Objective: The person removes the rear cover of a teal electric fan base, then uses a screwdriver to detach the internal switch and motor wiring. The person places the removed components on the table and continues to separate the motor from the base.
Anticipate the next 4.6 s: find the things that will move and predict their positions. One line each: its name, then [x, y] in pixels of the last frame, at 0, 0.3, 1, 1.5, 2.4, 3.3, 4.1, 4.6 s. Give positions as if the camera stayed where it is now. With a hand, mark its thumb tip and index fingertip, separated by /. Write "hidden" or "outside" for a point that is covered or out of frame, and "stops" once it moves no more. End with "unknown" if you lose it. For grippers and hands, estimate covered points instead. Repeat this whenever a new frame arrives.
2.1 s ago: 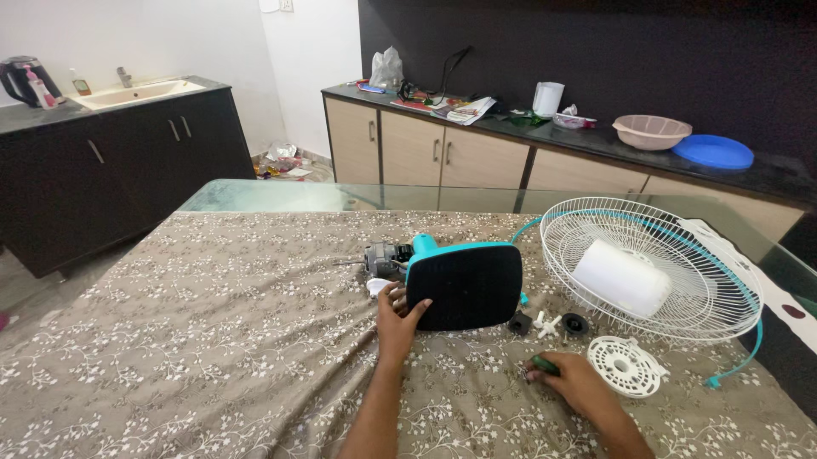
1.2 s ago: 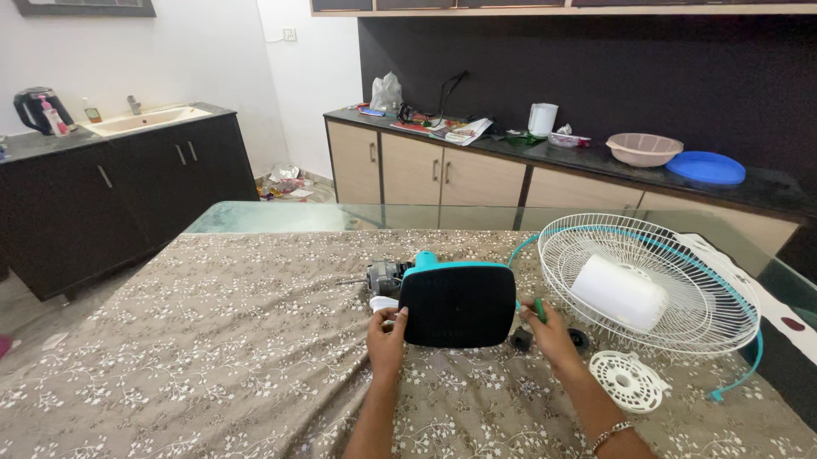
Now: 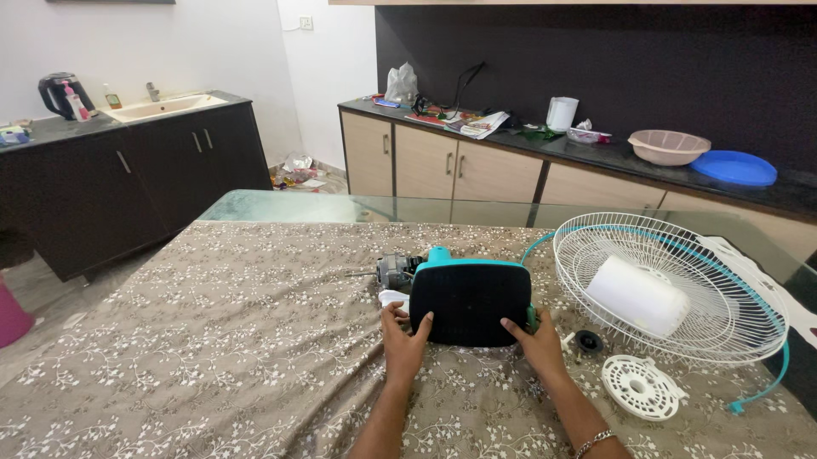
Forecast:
black vented base cover: [470, 305] [470, 306] [473, 307] [475, 311] [337, 289] [281, 380] [289, 378] [289, 378]
green-handled screwdriver: [531, 319] [532, 319] [529, 322] [534, 322] [564, 320] [550, 329] [516, 328] [497, 333]
left hand: [429, 315]/[403, 306] [426, 313]/[408, 312] [438, 325]/[408, 316] [449, 323]/[411, 318] [301, 316]/[297, 302] [330, 390]/[329, 363] [478, 306]/[485, 276] [459, 303]/[466, 292]
right hand: [505, 321]/[525, 316] [499, 329]/[530, 319] [501, 328]/[531, 318] [500, 325]/[532, 315] [556, 308]/[545, 318] [578, 314]/[553, 317] [520, 323]/[509, 311] [503, 325]/[485, 326]

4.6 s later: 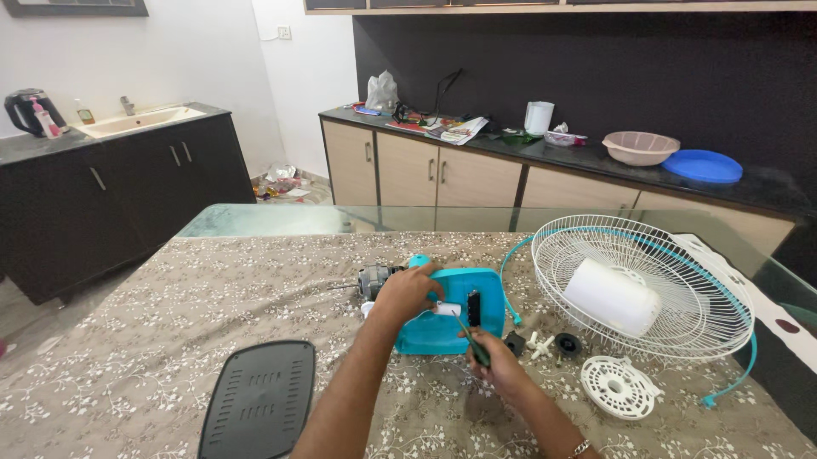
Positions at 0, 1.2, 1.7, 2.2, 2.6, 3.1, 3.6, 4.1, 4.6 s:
green-handled screwdriver: [472, 342] [451, 328] [451, 330] [455, 326] [449, 323] stops
right hand: [478, 333]/[460, 335] [453, 327]/[441, 323] [453, 329]/[454, 322] [445, 335]/[453, 315] [451, 340]/[453, 329] [453, 345]/[441, 328] [451, 349]/[438, 333] [451, 356]/[442, 347] [449, 351]/[440, 340]

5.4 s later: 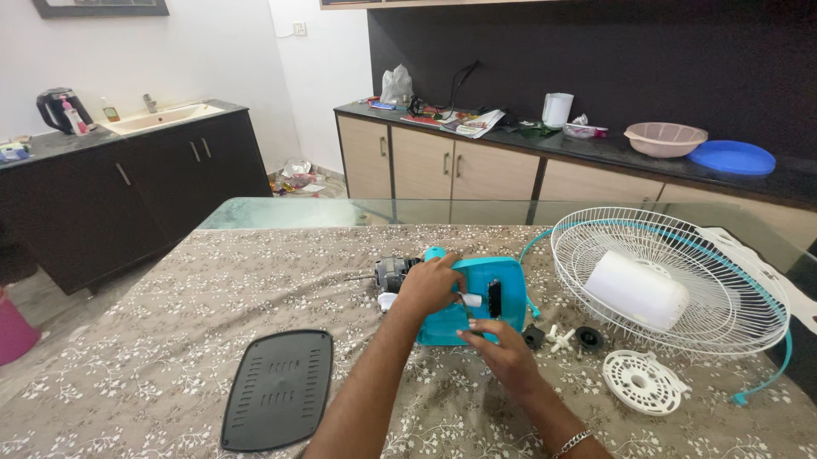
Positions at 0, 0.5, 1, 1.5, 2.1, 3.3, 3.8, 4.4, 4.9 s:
green-handled screwdriver: [470, 319] [472, 319] [470, 317] [469, 314] [467, 312] [493, 330] [469, 338] [468, 344] [466, 345]
right hand: [474, 343]/[461, 331] [476, 339]/[464, 324] [478, 340]/[464, 329] [475, 340]/[467, 327] [475, 338]/[467, 327] [484, 327]/[482, 314] [464, 346]/[468, 330] [459, 349]/[463, 336] [458, 350]/[460, 336]

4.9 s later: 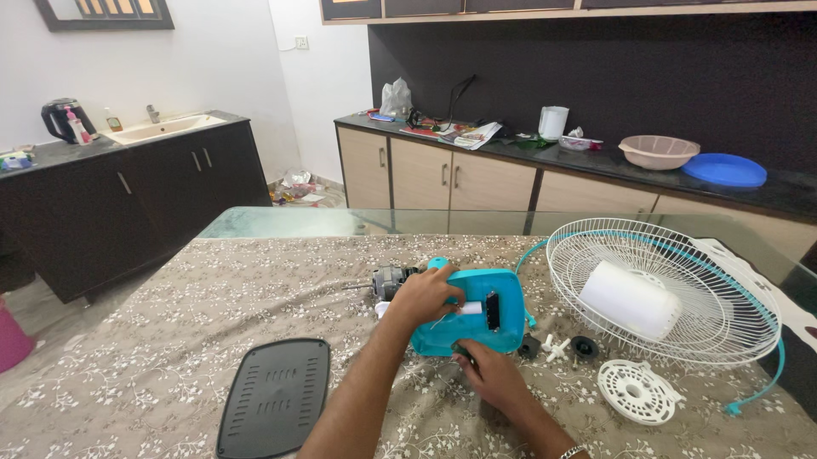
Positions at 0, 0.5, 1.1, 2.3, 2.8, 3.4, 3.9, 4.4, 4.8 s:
green-handled screwdriver: [463, 353] [467, 313] [477, 326] [519, 341] [548, 370] [555, 383] stops
white capacitor with wires: [468, 307] [470, 319] [473, 334] [449, 381] [444, 373] stops
left hand: [457, 314]/[459, 305] [454, 312]/[459, 304] [465, 321]/[467, 315] [457, 363]/[459, 353] [508, 390]/[512, 388] stops
right hand: [455, 358]/[458, 344] [464, 322]/[472, 301] [461, 336]/[472, 315] [510, 345]/[508, 339] [549, 383]/[548, 356] [540, 422]/[529, 401] [564, 421]/[540, 407] [553, 426]/[546, 413] [555, 385]/[549, 376]

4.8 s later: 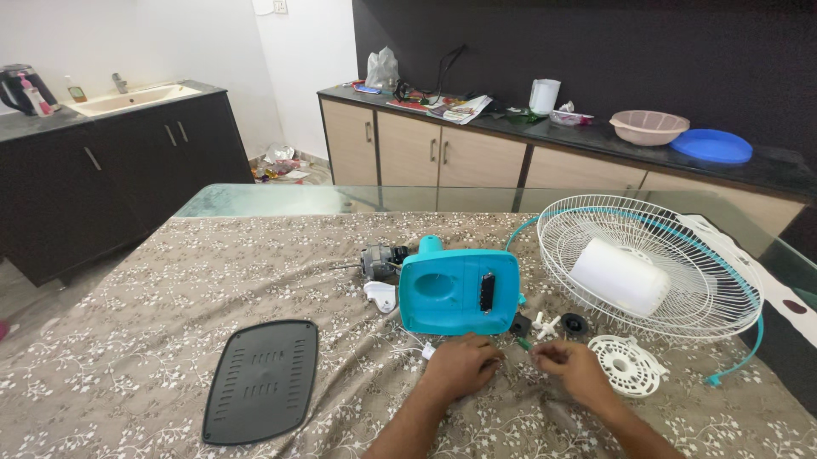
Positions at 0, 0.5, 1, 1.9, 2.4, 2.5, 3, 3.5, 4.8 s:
black vented base cover: [262, 379] [262, 379] [262, 379] [262, 379] [262, 379] [262, 379] [262, 379] [262, 379] [294, 375]
bunch of small screws: hidden hidden hidden [498, 339] [436, 343] hidden hidden hidden [330, 347]
left hand: [496, 368]/[498, 360] [529, 384]/[528, 378] [528, 379]/[524, 374] [493, 332]/[494, 320] [404, 327]/[430, 313] [401, 328]/[426, 312] [335, 315]/[346, 321] [309, 311]/[302, 317] [259, 345]/[257, 331]
right hand: [539, 360]/[534, 352] [560, 318]/[561, 338] [544, 385]/[534, 372] [500, 327]/[490, 329] [451, 306]/[430, 313] [446, 305]/[424, 315] [405, 342]/[403, 349] [392, 366]/[396, 370] [429, 369]/[441, 353]

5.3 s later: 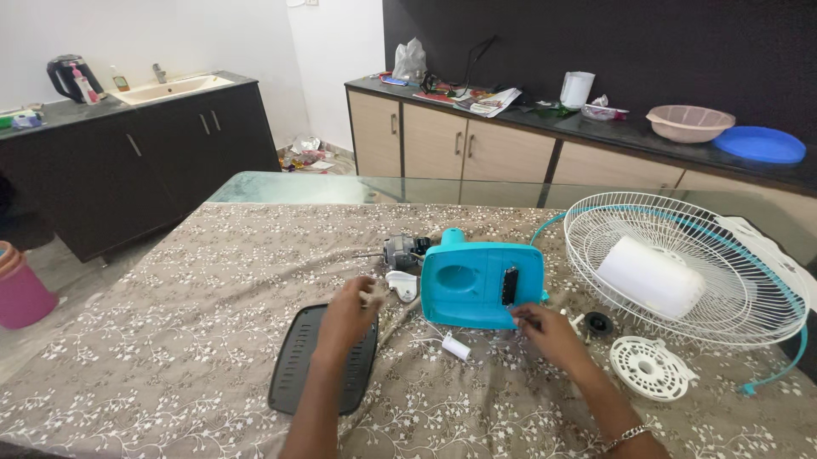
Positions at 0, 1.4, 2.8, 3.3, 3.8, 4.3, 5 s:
green-handled screwdriver: [569, 353] [569, 353] [569, 353] [569, 353] [563, 347] [558, 341] [536, 286]
white capacitor with wires: [456, 347] [466, 338] [472, 332] stops
left hand: [383, 300]/[374, 287] [471, 352]/[473, 330] [365, 360]/[364, 351] [373, 310]/[367, 308] [500, 283]/[505, 262] [511, 275]/[515, 263] [511, 274]/[514, 260]
right hand: [517, 323]/[510, 312] [494, 351]/[492, 342] [483, 356]/[486, 349] [489, 349]/[490, 346] [535, 338]/[546, 321] [562, 351]/[565, 329] [532, 290]/[540, 280]

